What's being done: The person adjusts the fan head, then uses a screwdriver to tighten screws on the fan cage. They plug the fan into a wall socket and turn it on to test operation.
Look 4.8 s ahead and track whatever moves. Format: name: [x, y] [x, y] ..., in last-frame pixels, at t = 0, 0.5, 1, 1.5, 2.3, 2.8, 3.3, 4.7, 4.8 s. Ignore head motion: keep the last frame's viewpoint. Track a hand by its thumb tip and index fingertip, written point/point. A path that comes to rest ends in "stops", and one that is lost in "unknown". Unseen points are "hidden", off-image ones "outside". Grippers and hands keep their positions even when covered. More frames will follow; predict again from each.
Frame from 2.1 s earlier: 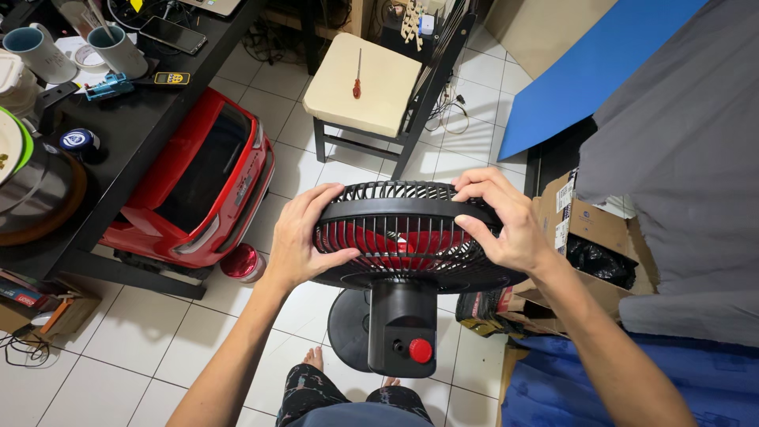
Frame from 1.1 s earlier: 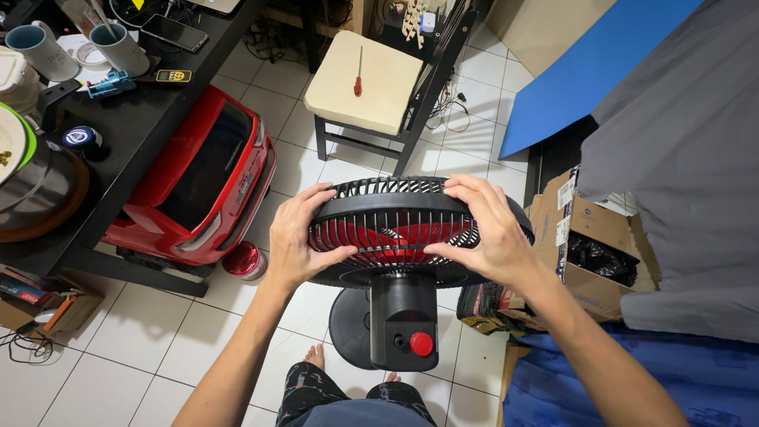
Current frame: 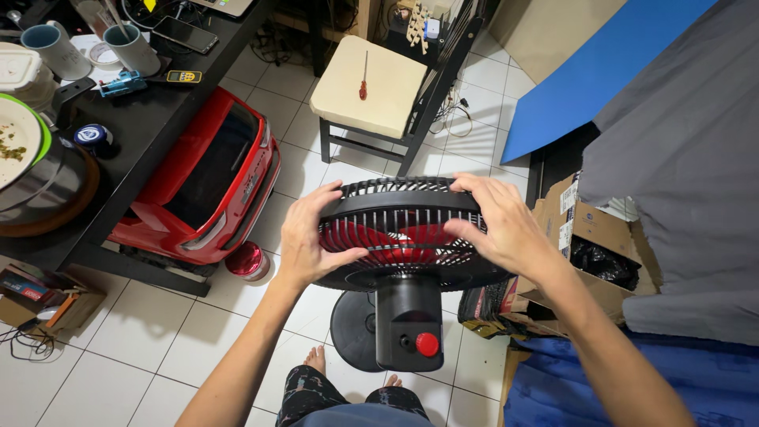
black pedestal fan with red blades: [406, 263] [405, 260] [415, 258] [432, 258] [425, 245] [424, 247] [431, 250] [412, 284] [412, 289]
left hand: [367, 250]/[337, 192] [280, 216]/[311, 206] [296, 221]/[324, 219] [410, 233]/[397, 166] [395, 189]/[394, 157] [386, 181]/[390, 157] [403, 183]/[405, 161] [300, 228]/[323, 222] [311, 230]/[328, 226]
right hand: [446, 227]/[456, 186] [445, 255]/[459, 174] [451, 248]/[464, 170] [523, 213]/[542, 159] [546, 235]/[507, 222] [462, 257]/[450, 244] [458, 263]/[465, 244] [448, 234]/[462, 186] [431, 236]/[441, 186]

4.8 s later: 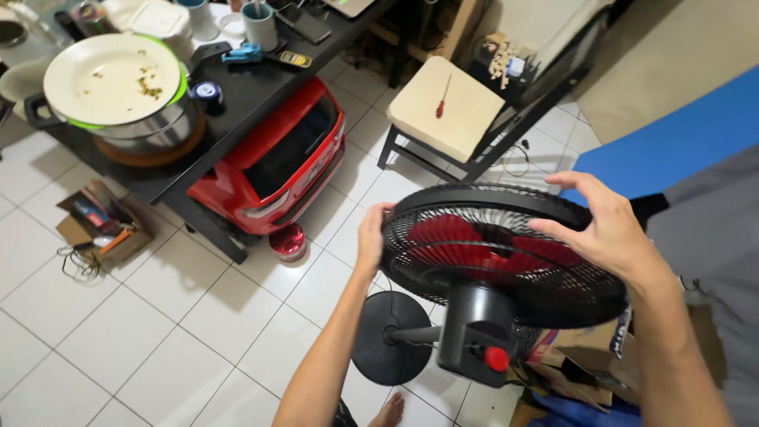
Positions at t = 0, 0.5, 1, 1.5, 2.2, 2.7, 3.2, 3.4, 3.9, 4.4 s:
black pedestal fan with red blades: [484, 278] [484, 278] [482, 277] [486, 279] [492, 285] [489, 280] [488, 276] [498, 273] [497, 263] [505, 266]
left hand: [379, 208]/[394, 207] [422, 228]/[415, 198] [421, 232]/[419, 202] [435, 258]/[425, 202] [413, 279]/[411, 222] [418, 265]/[410, 210] [425, 253]/[415, 189] [427, 254]/[412, 183] [418, 250]/[412, 188] [420, 246]/[415, 188]
right hand: [531, 225]/[548, 179] [469, 226]/[479, 187] [442, 263]/[444, 187] [446, 262]/[443, 191] [451, 263]/[451, 190] [511, 237]/[524, 201] [548, 225]/[547, 190] [568, 228]/[565, 183] [598, 248]/[588, 219] [598, 244]/[596, 230]

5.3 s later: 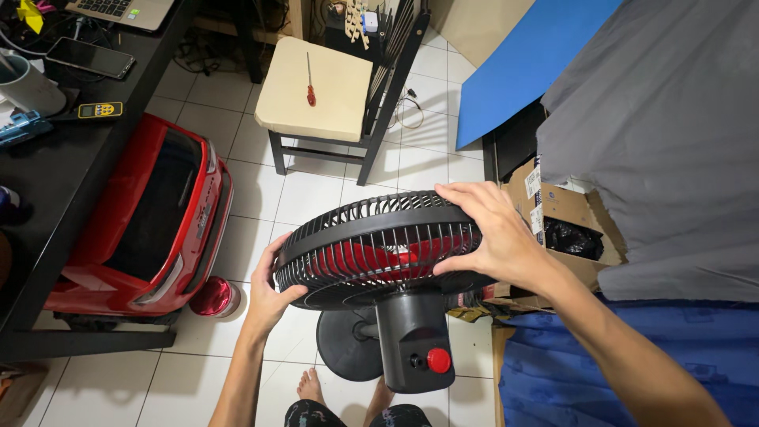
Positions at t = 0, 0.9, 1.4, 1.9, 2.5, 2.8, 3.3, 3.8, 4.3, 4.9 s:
black pedestal fan with red blades: [401, 278] [419, 274] [395, 269] [391, 275] [385, 289] [374, 276] [396, 269] [367, 331] stops
left hand: [311, 290]/[290, 236] [266, 268]/[281, 236] [251, 275]/[284, 253] [280, 287]/[299, 265] [291, 276]/[306, 257] [300, 276]/[316, 264] [296, 282]/[314, 269] [233, 324]/[260, 292] [195, 349]/[223, 325] [195, 286]/[216, 282]
right hand: [436, 273]/[437, 187] [561, 215]/[540, 185] [537, 249]/[508, 223] [428, 271]/[431, 258] [449, 258]/[442, 248] [447, 256]/[441, 245] [475, 279]/[451, 268] [542, 399]/[509, 344] [240, 361]/[240, 345] [237, 287]/[241, 282]

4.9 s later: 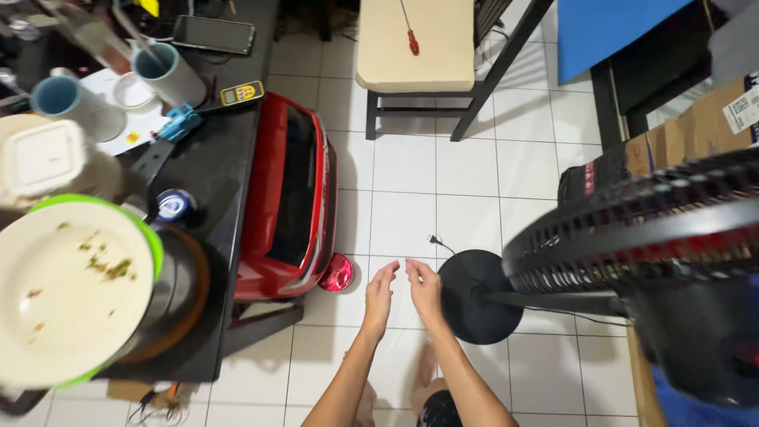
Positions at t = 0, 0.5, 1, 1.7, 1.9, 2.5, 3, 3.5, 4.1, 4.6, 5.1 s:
red-handled screwdriver: [409, 28] [409, 28] [409, 28] [409, 28] [409, 28] [409, 28] [409, 28] [409, 28] [409, 28] [409, 28] [439, 31]
left hand: [389, 270]/[398, 265] [394, 260]/[395, 261] [398, 266]/[398, 265] [399, 260]/[401, 259] [396, 256]/[399, 256] [405, 245]/[405, 243] [401, 244]/[403, 241] [398, 225]/[401, 223] [403, 145]/[407, 146] [412, 84]/[412, 84] [406, 73]/[409, 76]
right hand: [410, 268]/[409, 263] [429, 257]/[433, 259] [442, 246]/[444, 240] [431, 238]/[430, 237] [430, 240]/[430, 241] [413, 247]/[412, 244] [408, 241]/[408, 239] [406, 223]/[403, 224] [410, 145]/[410, 143] [438, 80]/[441, 76] [429, 84]/[434, 70]

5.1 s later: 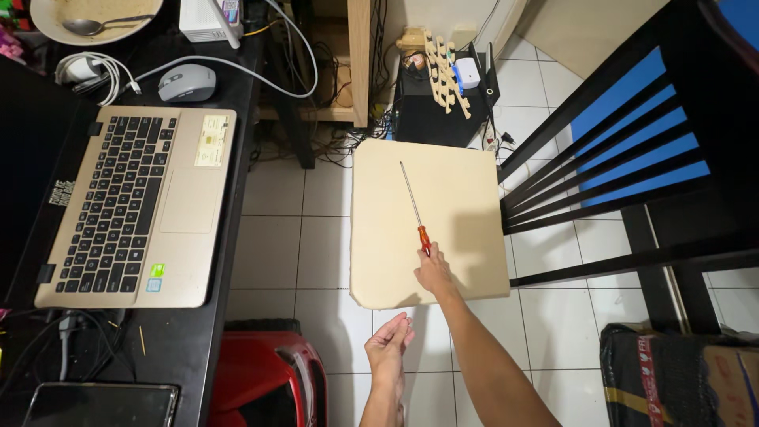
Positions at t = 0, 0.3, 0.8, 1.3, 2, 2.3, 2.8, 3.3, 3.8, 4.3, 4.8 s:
red-handled screwdriver: [417, 216] [429, 263] [438, 415] outside outside hidden hidden hidden hidden hidden outside
left hand: [405, 322]/[406, 316] [396, 329]/[398, 321] [390, 417]/[393, 392] outside outside outside outside outside outside outside outside
right hand: [417, 272]/[420, 252] [425, 299]/[438, 282] outside/[436, 410] outside outside outside outside outside outside outside outside

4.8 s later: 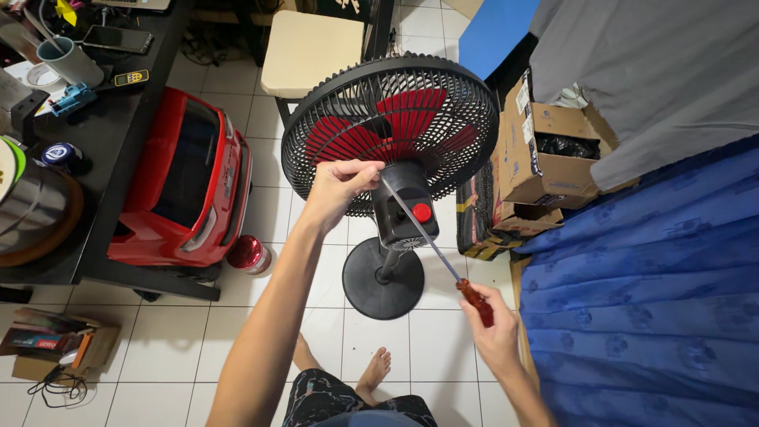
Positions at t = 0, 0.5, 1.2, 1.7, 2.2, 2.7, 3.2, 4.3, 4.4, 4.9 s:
black pedestal fan with red blades: [391, 168] [391, 168] [391, 168] [415, 176] [426, 207] [453, 217] [466, 218] [483, 226] [484, 226] [488, 232]
red-handled screwdriver: [441, 256] [415, 249] [300, 255] [271, 278] [208, 272] [187, 232] [195, 199] [212, 159] [213, 162] [244, 157]
left hand: [373, 170]/[380, 166] [340, 185]/[349, 183] [300, 242]/[306, 267] [269, 262]/[275, 286] [211, 260]/[213, 285] [192, 220]/[191, 243] [201, 185]/[198, 206] [215, 149]/[213, 170] [217, 151]/[215, 171] [249, 149]/[244, 169]
right hand: [463, 302]/[471, 285] [431, 295]/[439, 280] [379, 293]/[377, 287] [416, 233]/[419, 224] [413, 274]/[415, 260] [442, 282]/[438, 267] [433, 283]/[450, 271] [446, 256]/[460, 261] [445, 256]/[458, 262] [445, 260]/[459, 270]

